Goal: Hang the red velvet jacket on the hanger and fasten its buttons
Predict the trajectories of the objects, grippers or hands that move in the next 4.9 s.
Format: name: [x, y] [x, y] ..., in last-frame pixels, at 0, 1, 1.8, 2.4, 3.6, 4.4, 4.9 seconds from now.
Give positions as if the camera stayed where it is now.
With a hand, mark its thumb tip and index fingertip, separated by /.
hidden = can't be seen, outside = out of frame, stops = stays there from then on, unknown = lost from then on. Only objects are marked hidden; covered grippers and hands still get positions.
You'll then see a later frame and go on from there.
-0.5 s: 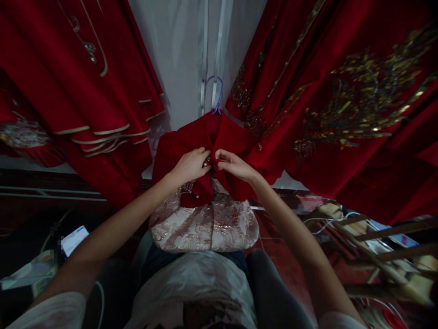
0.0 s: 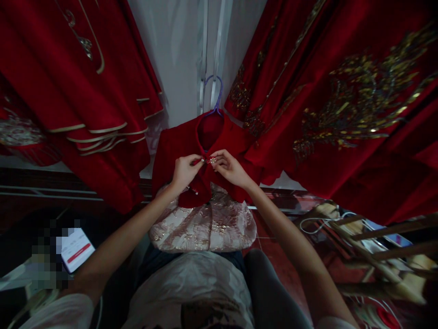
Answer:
left hand: [203, 161]/[204, 159] [208, 163]/[207, 166] [214, 154]/[214, 159] [239, 203]/[234, 200] [198, 172]/[196, 170] [186, 167]/[185, 165] [182, 168]/[180, 164]
right hand: [212, 166]/[213, 158] [212, 160]/[213, 156] [212, 173]/[215, 151] [233, 159]/[232, 148] [210, 180]/[209, 178] [198, 172]/[205, 171] [195, 171]/[201, 170]

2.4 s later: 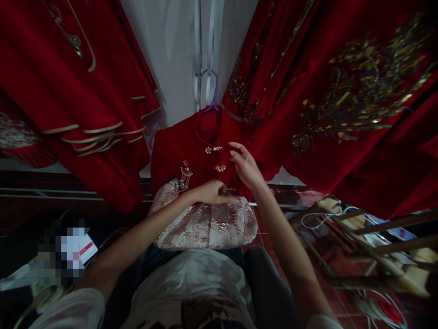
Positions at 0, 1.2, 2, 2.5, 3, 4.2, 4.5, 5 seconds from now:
left hand: [236, 201]/[232, 198] [195, 170]/[194, 169] [183, 166]/[182, 164] [179, 167]/[177, 163] [184, 167]/[185, 165] [195, 193]/[190, 189] [200, 197]/[196, 192] [200, 196]/[196, 188]
right hand: [229, 157]/[229, 145] [207, 178]/[206, 176] [195, 171]/[202, 169] [192, 170]/[197, 168] [190, 167]/[194, 166] [211, 187]/[208, 188] [204, 193]/[206, 191] [203, 189]/[206, 188]

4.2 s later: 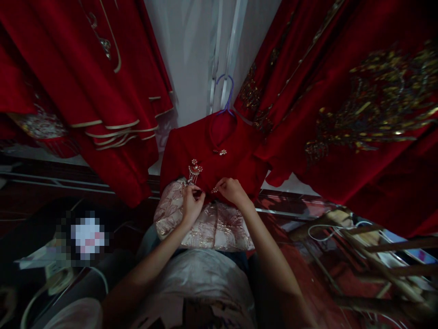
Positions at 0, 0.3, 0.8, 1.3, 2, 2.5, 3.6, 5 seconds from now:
red velvet jacket: [213, 162] [213, 161] [214, 160] [214, 160] [214, 160] [214, 160] [214, 163] [218, 169]
left hand: [203, 192]/[199, 188] [208, 197]/[204, 191] [208, 195]/[204, 187] [206, 196]/[205, 188] [203, 194]/[203, 190] [205, 195]/[201, 191] [199, 185]/[198, 183] [222, 157]/[221, 153]
right hand: [219, 188]/[216, 188] [212, 193]/[214, 191] [211, 189]/[214, 188] [211, 189]/[215, 187] [207, 190]/[209, 189] [213, 187]/[214, 184] [210, 200]/[212, 196] [227, 209]/[225, 202]

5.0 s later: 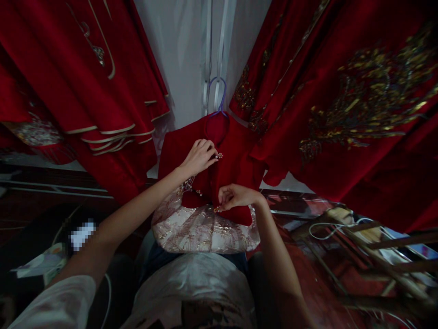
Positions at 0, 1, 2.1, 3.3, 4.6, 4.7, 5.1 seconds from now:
red velvet jacket: [214, 171] [213, 168] [202, 145] [173, 189] stops
pink brocade dress: [207, 228] [207, 228] [210, 202] [212, 207] [211, 206] [210, 205] [210, 200]
left hand: [217, 159]/[217, 155] [219, 155]/[217, 153] [188, 139]/[186, 137] [215, 161]/[213, 164] [203, 159]/[202, 161] [185, 144]/[183, 146] [157, 144]/[158, 147]
right hand: [223, 211]/[221, 204] [219, 182]/[220, 178] [256, 129]/[260, 144] [251, 161]/[249, 163] [248, 134]/[245, 136] [251, 134]/[248, 136] [252, 133]/[251, 135]

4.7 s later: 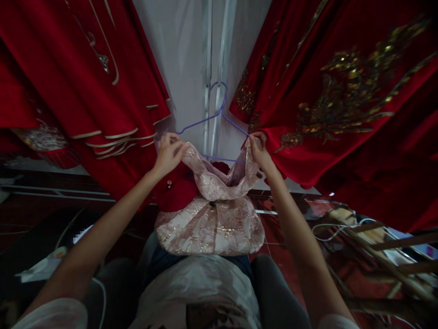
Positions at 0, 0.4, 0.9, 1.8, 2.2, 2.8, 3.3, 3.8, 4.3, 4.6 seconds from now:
red velvet jacket: [176, 191] [176, 191] [176, 191] [178, 188] [169, 180] [191, 163] [191, 163] [196, 157] [203, 155] [207, 155]
left hand: [188, 148]/[186, 149] [160, 148]/[160, 150] [175, 134]/[177, 136] [170, 173]/[170, 169] [169, 139]/[169, 144] [206, 130]/[200, 137] [200, 138]/[197, 142] [199, 137]/[195, 142] [202, 140]/[199, 142] [206, 144]/[202, 146]
right hand: [252, 136]/[250, 138] [253, 135]/[252, 137] [253, 136]/[253, 138] [254, 136]/[253, 138] [255, 136]/[254, 138] [254, 132]/[255, 143] [219, 150]/[220, 156] [237, 135]/[237, 127] [286, 146]/[288, 139] [247, 152]/[255, 152]

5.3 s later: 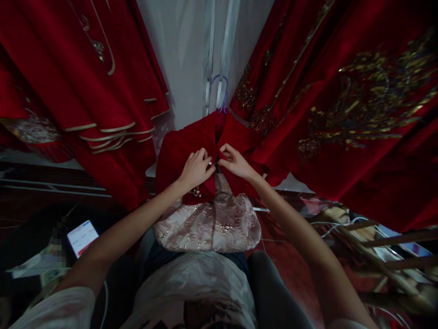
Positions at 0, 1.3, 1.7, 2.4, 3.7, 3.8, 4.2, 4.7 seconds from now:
left hand: [214, 167]/[212, 163] [215, 166]/[213, 169] [221, 164]/[218, 164] [220, 170]/[223, 163] [202, 168]/[203, 163] [204, 171]/[204, 166] [196, 172]/[190, 167] [199, 172]/[195, 166]
right hand: [218, 162]/[222, 157] [218, 164]/[221, 159] [221, 160]/[222, 153] [235, 174]/[240, 160] [215, 175]/[215, 169] [209, 176]/[211, 169] [204, 171]/[201, 167] [202, 167]/[199, 165]

